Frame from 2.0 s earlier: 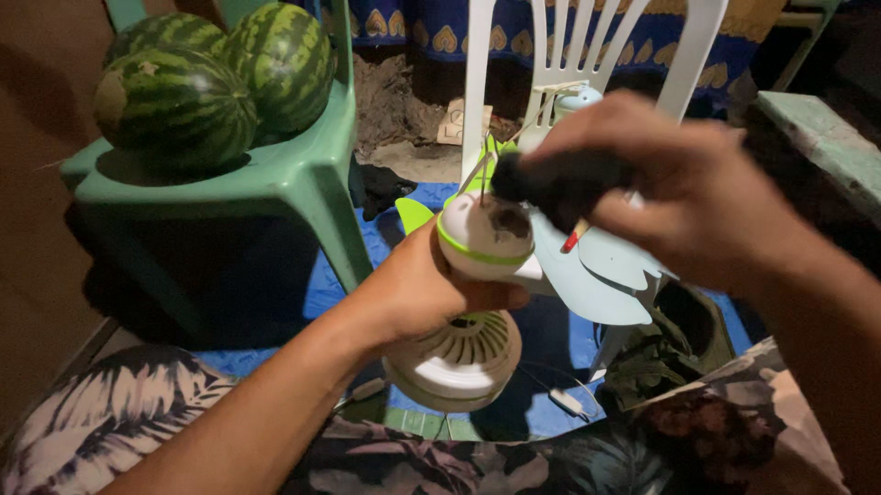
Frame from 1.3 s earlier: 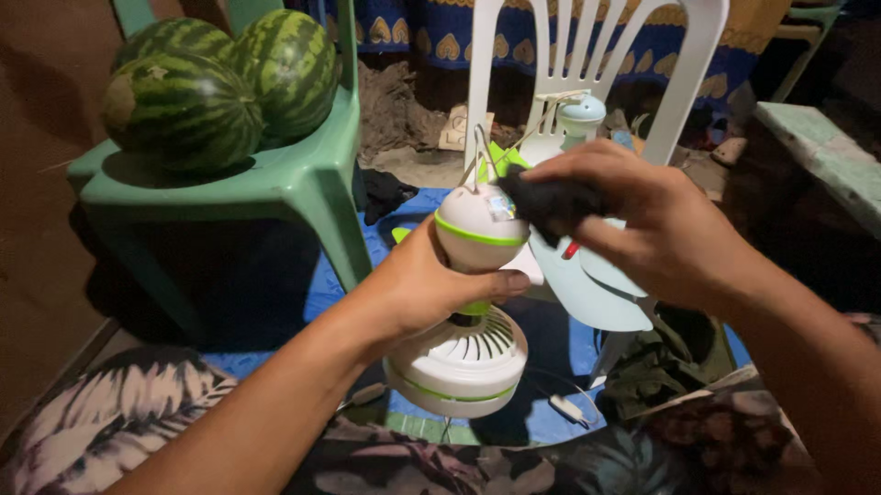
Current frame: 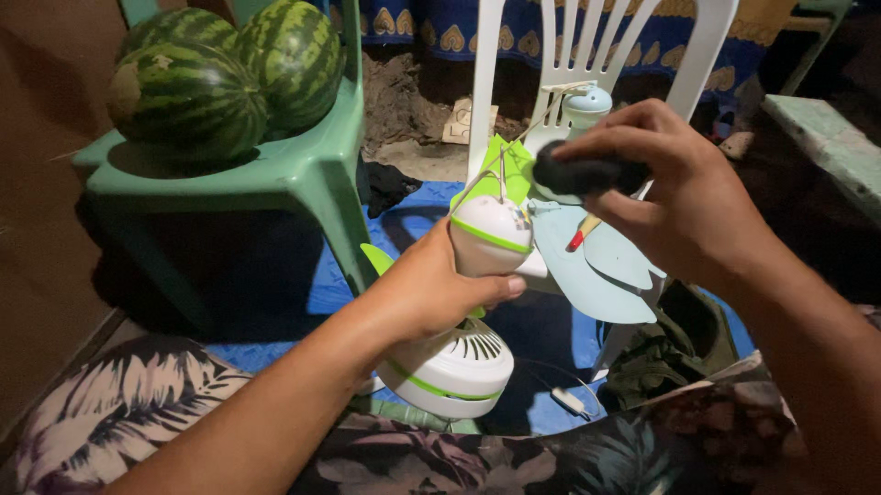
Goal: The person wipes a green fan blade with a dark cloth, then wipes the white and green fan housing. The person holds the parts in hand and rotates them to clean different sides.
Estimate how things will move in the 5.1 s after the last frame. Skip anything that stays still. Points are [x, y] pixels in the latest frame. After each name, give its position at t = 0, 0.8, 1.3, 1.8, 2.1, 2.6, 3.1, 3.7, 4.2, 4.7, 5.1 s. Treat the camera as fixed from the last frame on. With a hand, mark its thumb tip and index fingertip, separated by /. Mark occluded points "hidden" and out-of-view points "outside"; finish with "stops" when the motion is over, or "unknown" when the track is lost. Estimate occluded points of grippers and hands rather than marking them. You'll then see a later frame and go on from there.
white and green hanging fan: [463, 330] [433, 286] [423, 275] [421, 272] [424, 274] [429, 275] [433, 278] [421, 270] [423, 259] [421, 249] [422, 250]
black cloth: [585, 172] [595, 153] [556, 249] [594, 144] [569, 157] [498, 180] [514, 187] [556, 179] [508, 194] [579, 99] [543, 141]
left hand: [515, 291]/[499, 240] [456, 301]/[468, 231] [446, 290]/[442, 217] [437, 299]/[459, 214] [438, 303]/[448, 222] [437, 302]/[458, 233] [442, 303]/[464, 241] [445, 298]/[457, 230] [444, 287]/[464, 228] [439, 275]/[443, 200] [439, 275]/[449, 198]
right hand: [582, 207]/[560, 158] [613, 166]/[580, 135] [606, 271]/[515, 224] [619, 166]/[585, 129] [557, 182]/[523, 155] [532, 204]/[474, 170] [529, 212]/[496, 174] [537, 198]/[499, 181] [503, 231]/[479, 177] [557, 129]/[557, 88] [524, 170]/[513, 130]

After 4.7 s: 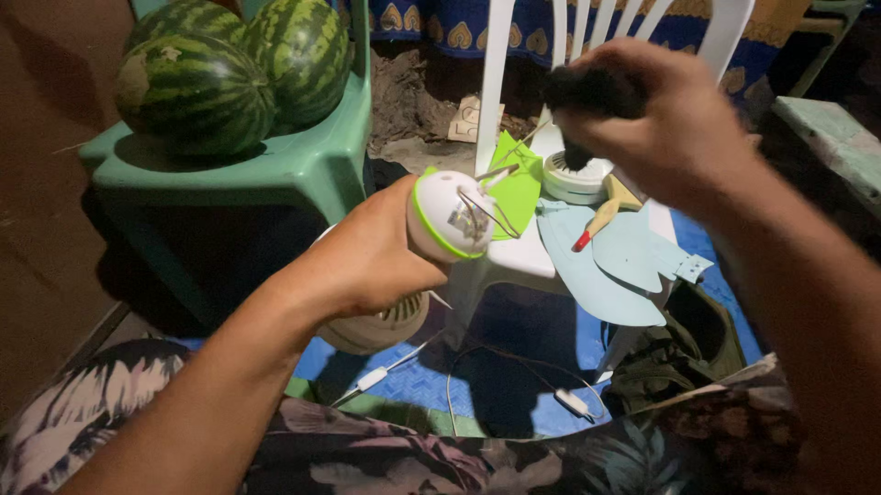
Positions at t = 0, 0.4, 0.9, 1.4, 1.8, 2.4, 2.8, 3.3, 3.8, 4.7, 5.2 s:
white and green hanging fan: [424, 247] [425, 249] [422, 246] [422, 251] [407, 274] [316, 210] [321, 229] [216, 179] [396, 280] [392, 278] [404, 262]
black cloth: [589, 96] [551, 139] [584, 139] [535, 123] [476, 103] [543, 141] [553, 143] [564, 148] [498, 165] [506, 110] [532, 85]
left hand: [442, 274]/[447, 198] [442, 274]/[454, 196] [449, 267]/[460, 191] [470, 277]/[428, 192] [420, 265]/[412, 157] [343, 171]/[295, 99] [329, 186]/[314, 119] [224, 125]/[202, 11] [395, 233]/[421, 166] [450, 238]/[438, 186] [413, 240]/[425, 138]
right hand: [566, 127]/[567, 85] [531, 168]/[521, 127] [570, 155]/[556, 126] [539, 96]/[502, 100] [481, 80]/[445, 97] [547, 125]/[522, 130] [558, 125]/[533, 134] [567, 131]/[547, 142] [507, 146]/[478, 147] [488, 125]/[483, 100] [528, 107]/[525, 90]

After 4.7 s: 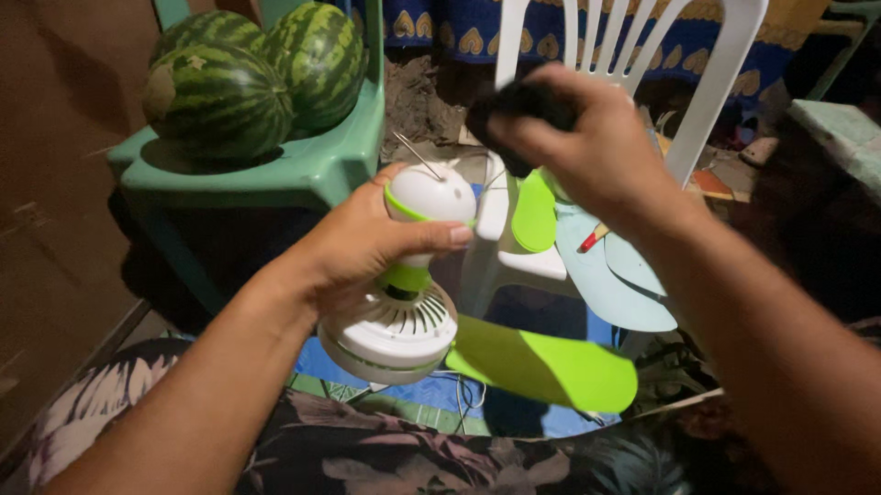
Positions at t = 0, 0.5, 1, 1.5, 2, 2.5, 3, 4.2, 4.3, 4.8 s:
white and green hanging fan: [405, 279] [417, 263] [407, 254] [387, 243] [393, 245] [400, 247] [409, 253] [396, 238] [395, 242] [401, 248]
black cloth: [516, 117] [542, 93] [498, 158] [467, 213] [487, 172] [514, 138] [477, 139] [479, 258] [481, 251] [458, 221]
left hand: [462, 240]/[450, 190] [425, 242]/[438, 144] [401, 151]/[438, 161] [365, 127]/[402, 153] [365, 129]/[407, 157] [371, 128]/[410, 161] [382, 136]/[422, 160] [353, 114]/[410, 160] [353, 113]/[415, 160] [357, 124]/[414, 158]
right hand: [499, 131]/[494, 108] [538, 114]/[535, 98] [474, 174]/[478, 140] [455, 239]/[448, 213] [473, 197]/[478, 176] [492, 153]/[497, 132] [457, 153]/[459, 118] [465, 346]/[431, 245] [480, 327]/[452, 246] [434, 258]/[417, 213]

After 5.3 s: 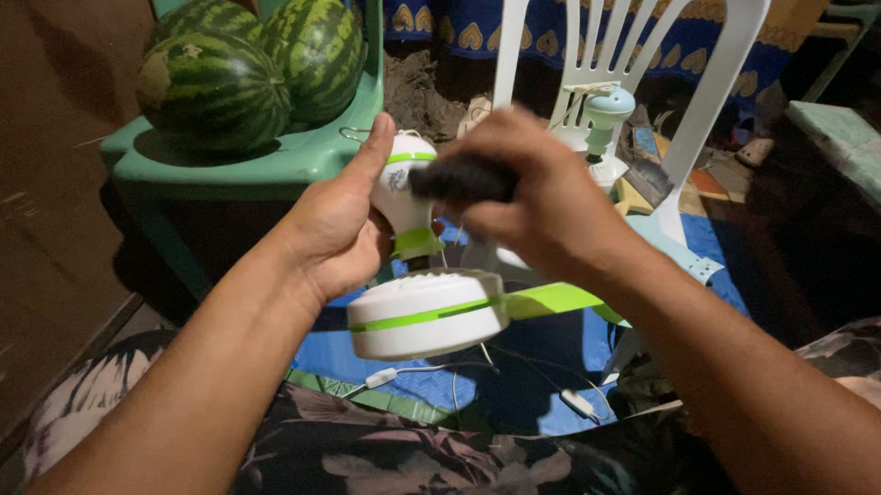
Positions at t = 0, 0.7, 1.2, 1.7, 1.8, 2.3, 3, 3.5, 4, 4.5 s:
white and green hanging fan: [416, 245] [421, 256] [421, 238] [390, 227] [383, 224] [431, 212] [464, 206] [452, 198] [464, 205] [456, 214]
black cloth: [461, 180] [456, 222] [512, 178] [512, 170] [519, 166] [481, 145] [577, 93] [570, 105] [532, 150] [628, 164]
left hand: [380, 117]/[433, 151] [386, 118]/[429, 149] [377, 102]/[427, 138] [336, 81]/[406, 128] [324, 72]/[397, 124] [371, 94]/[425, 102] [404, 81]/[448, 76] [381, 68]/[431, 67] [408, 81]/[451, 73] [414, 117]/[468, 63]
right hand: [455, 224]/[443, 176] [452, 262]/[430, 210] [494, 210]/[484, 164] [494, 192]/[496, 171] [502, 190]/[502, 172] [471, 182]/[459, 133] [541, 118]/[537, 69] [558, 129]/[548, 94] [527, 182]/[505, 140] [618, 176]/[609, 171]

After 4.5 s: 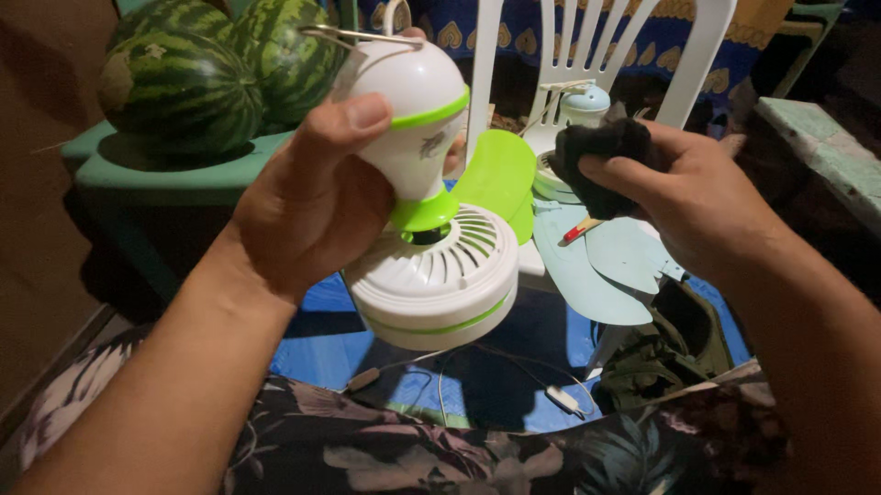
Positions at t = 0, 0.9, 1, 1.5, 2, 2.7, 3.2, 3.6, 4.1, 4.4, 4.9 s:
white and green hanging fan: [423, 210] [407, 193] [405, 194] [381, 201] [352, 195] [391, 230] [424, 214] [468, 200] [620, 198] [672, 205] [692, 211]
black cloth: [599, 158] [561, 206] [552, 217] [475, 208] [480, 229] [546, 221] [536, 239] [545, 238] hidden hidden hidden
olive green tool bag: [661, 349] [661, 349] [661, 349] [661, 349] [661, 349] [661, 349] [661, 349] [661, 349] [661, 349] [661, 349] [717, 324]
left hand: [370, 111]/[430, 58] [360, 95]/[394, 77] [354, 90]/[392, 75] [346, 107]/[371, 61] [303, 96]/[330, 71] [396, 153]/[403, 120] [427, 150]/[423, 110] [480, 146]/[457, 99] [675, 149]/[641, 92] [749, 165]/[737, 97] [762, 180]/[747, 115]
right hand: [589, 170]/[581, 165] [559, 220]/[564, 195] [550, 227]/[547, 203] [472, 222]/[446, 199] [478, 234]/[458, 208] [544, 238]/[552, 212] [540, 268]/[532, 220] [547, 261]/[542, 213] [576, 249]/[576, 211] [701, 259]/[694, 261] [649, 384]/[645, 368]

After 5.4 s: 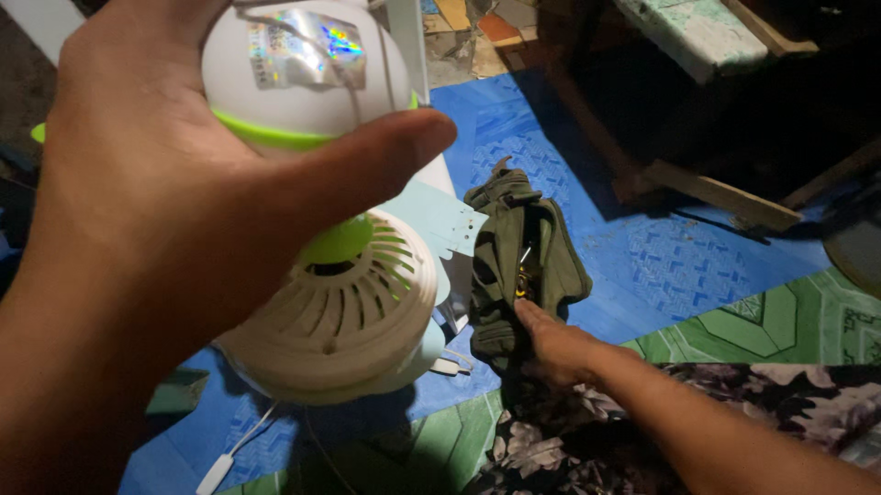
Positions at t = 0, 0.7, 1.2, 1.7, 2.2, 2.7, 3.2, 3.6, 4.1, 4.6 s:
white and green hanging fan: [333, 241] [333, 236] [326, 239] [317, 233] [313, 217] [316, 225] [323, 228] [306, 224] [289, 245] [311, 243]
olive green tool bag: [526, 272] [508, 268] [518, 278] [520, 273] [530, 282] [532, 290] [523, 285] [532, 284] [536, 297] [542, 299]
left hand: [435, 140]/[349, 29] [423, 137]/outside [424, 137]/outside [397, 128]/outside [405, 124]/[325, 1] [406, 137]/[327, 18] [414, 136]/[338, 14] [395, 120]/outside [384, 137]/outside [409, 137]/[338, 11]
right hand: [527, 365]/[515, 304] [504, 292]/[513, 266] [542, 281]/[567, 262] [552, 228]/[554, 215] [552, 215]/[546, 210] [562, 214]/[564, 220] [559, 207]/[562, 202] [574, 239]/[578, 238] [587, 277]/[592, 277] [604, 279]/[603, 296]

